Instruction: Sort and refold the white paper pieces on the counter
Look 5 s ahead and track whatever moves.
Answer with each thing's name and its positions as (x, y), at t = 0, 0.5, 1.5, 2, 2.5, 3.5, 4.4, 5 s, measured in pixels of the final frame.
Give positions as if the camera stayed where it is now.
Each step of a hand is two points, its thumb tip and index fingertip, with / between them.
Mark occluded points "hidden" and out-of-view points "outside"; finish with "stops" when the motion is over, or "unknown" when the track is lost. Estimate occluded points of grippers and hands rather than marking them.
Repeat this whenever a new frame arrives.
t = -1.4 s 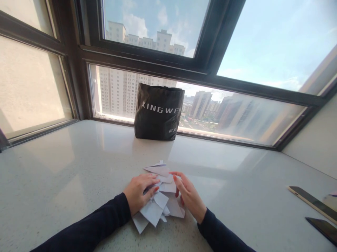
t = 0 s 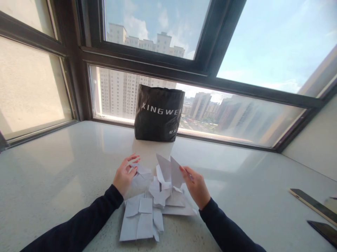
long pointed folded white paper: (157, 223) (157, 223) (155, 222) (155, 216) stops
left hand: (138, 168)/(137, 159) (152, 184)/(154, 170) (161, 208)/(157, 179) (154, 195)/(155, 178) (151, 194)/(155, 175) (148, 180)/(149, 167) (166, 217)/(161, 185) (158, 192)/(158, 185)
right hand: (181, 170)/(175, 172) (174, 178)/(174, 168) (179, 174)/(178, 167) (172, 182)/(171, 173) (176, 177)/(172, 171) (185, 168)/(183, 162) (179, 174)/(177, 167) (177, 176)/(173, 169)

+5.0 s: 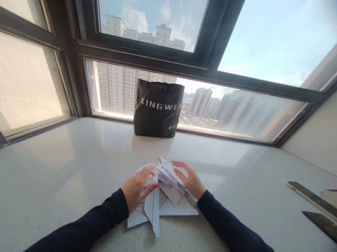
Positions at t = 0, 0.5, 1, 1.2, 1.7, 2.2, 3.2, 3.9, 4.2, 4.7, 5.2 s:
large rectangular folded white paper: (137, 216) (137, 216) (137, 216) (137, 216) (137, 216) (137, 216) (137, 216) (137, 216) (137, 216) (137, 216) (129, 213)
boat-shaped folded white paper: (153, 173) (149, 167) (153, 169) (156, 172) (168, 179) (164, 190) (167, 185) (167, 185) hidden hidden hidden
dart-shaped folded white paper: hidden hidden hidden hidden hidden (167, 170) (167, 170) (182, 148) (169, 186) (169, 186) (179, 184)
left hand: (157, 185)/(157, 179) (137, 152)/(134, 161) (139, 154)/(135, 162) (143, 158)/(139, 167) (147, 165)/(145, 164) (153, 181)/(145, 176) (141, 159)/(141, 153) (159, 199)/(158, 171) (156, 177)/(153, 167) (151, 206)/(140, 180) (134, 205)/(147, 171)
right hand: (176, 170)/(172, 164) (181, 165)/(177, 164) (184, 163)/(175, 168) (176, 168)/(171, 169) (180, 165)/(180, 169) (173, 182)/(176, 167) (178, 165)/(176, 164) (182, 145)/(183, 141) (173, 172)/(172, 164) (172, 187)/(172, 168) (188, 164)/(183, 156)

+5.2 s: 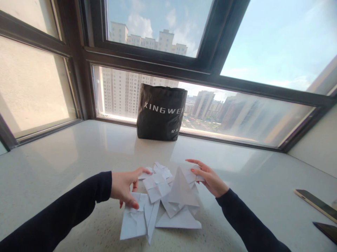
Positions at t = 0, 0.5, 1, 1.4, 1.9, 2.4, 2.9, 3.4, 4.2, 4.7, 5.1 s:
large rectangular folded white paper: (134, 218) (156, 185) hidden hidden hidden hidden hidden hidden hidden hidden hidden
long pointed folded white paper: (151, 218) (151, 218) (142, 216) (136, 215) (130, 214) (125, 206) (96, 209) (100, 193) (97, 203) stops
small square folded white paper: (156, 187) (156, 187) (156, 187) (156, 187) (156, 187) (136, 173) (116, 167) (117, 163) stops
dart-shaped folded white paper: (182, 189) (175, 199) hidden hidden hidden hidden hidden hidden hidden hidden hidden
triangular folded white paper: hidden hidden (170, 208) (159, 188) (153, 192) (149, 185) (122, 181) (123, 176) stops
left hand: (138, 210)/(150, 175) (151, 173)/(155, 165) (175, 232)/(178, 198) (172, 234)/(175, 203) (179, 232)/(184, 223) (166, 238)/(178, 222) (158, 240)/(158, 211) (147, 227)/(155, 205) (168, 245)/(181, 234) (168, 249)/(181, 235) unknown
right hand: (191, 169)/(186, 161) (182, 173)/(178, 169) (182, 174)/(179, 171) (168, 168)/(165, 169) (166, 168)/(164, 169) (164, 170)/(161, 171) (147, 168)/(145, 168) (151, 164)/(147, 161) (163, 199)/(159, 183) (163, 199)/(159, 183) unknown

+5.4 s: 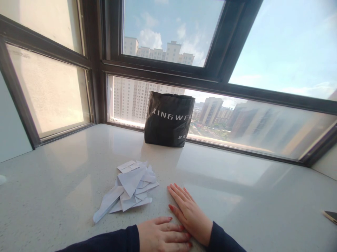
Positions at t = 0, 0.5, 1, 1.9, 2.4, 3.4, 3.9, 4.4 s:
long pointed folded white paper: (108, 203) (108, 203) (108, 203) (108, 203) (108, 203) (108, 203) (117, 195) (146, 200)
small square folded white paper: (128, 167) (128, 167) (128, 167) (128, 167) (138, 165) (136, 167) (149, 171) (151, 171)
triangular folded white paper: (131, 181) (131, 181) (131, 181) (131, 181) (132, 183) (163, 198) (162, 195) (174, 197)
left hand: outside/(190, 249) outside/(191, 250) outside/(190, 249) (173, 218)/(175, 210) (142, 178)/(134, 172) (140, 171)/(138, 162) (139, 176)/(139, 170) (147, 183)/(148, 177)

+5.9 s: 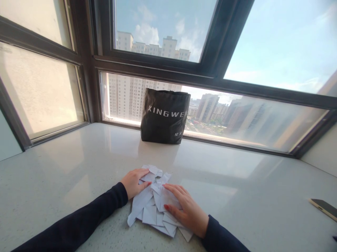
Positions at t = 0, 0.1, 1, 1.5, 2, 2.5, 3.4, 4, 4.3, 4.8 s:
small square folded white paper: (152, 171) (152, 170) (148, 166) (147, 169) (146, 161) (146, 169) (159, 178) (148, 169) (141, 164) (144, 168)
pleated pointed folded white paper: hidden hidden hidden hidden hidden hidden hidden (169, 191) (169, 191) (173, 184)
left hand: (150, 183)/(151, 174) (149, 183)/(151, 173) (146, 173)/(139, 152) (144, 167)/(142, 164) (143, 159)/(140, 154) (147, 165)/(143, 153) (155, 174)/(158, 166) (149, 166)/(147, 161) (146, 161)/(141, 156) (147, 166)/(148, 162)
right hand: (166, 207)/(163, 188) (166, 206)/(163, 187) (166, 204)/(164, 187) (169, 198)/(165, 189) (174, 193)/(174, 175) (174, 193)/(167, 186) (174, 191)/(173, 195) (181, 182)/(179, 187) (183, 184)/(180, 186) (180, 186)/(175, 186)

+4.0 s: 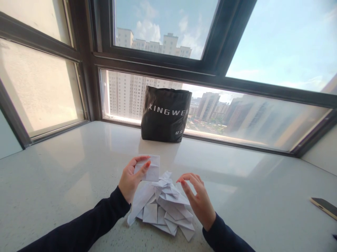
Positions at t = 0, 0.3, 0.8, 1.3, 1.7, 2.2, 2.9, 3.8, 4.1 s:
small square folded white paper: (148, 168) (142, 163) (144, 167) (144, 168) (140, 161) (143, 159) (147, 161) (145, 164) (150, 165)
pleated pointed folded white paper: (170, 190) (170, 190) (173, 183) (188, 174) (163, 190) (160, 190) (180, 171) (176, 175) (176, 176)
left hand: (150, 164)/(148, 159) (147, 160)/(142, 154) (148, 165)/(148, 161) (148, 166)/(149, 163) (143, 158)/(143, 154) (145, 163)/(145, 152) (150, 175)/(148, 155) (147, 176)/(146, 157) (157, 188)/(154, 160)
right hand: (182, 181)/(180, 186) (184, 183)/(180, 185) (180, 185)/(176, 184) (196, 172)/(192, 170) (173, 200)/(166, 190) (171, 202)/(165, 189) (185, 177)/(181, 182) (185, 184)/(178, 179) (179, 188)/(174, 177)

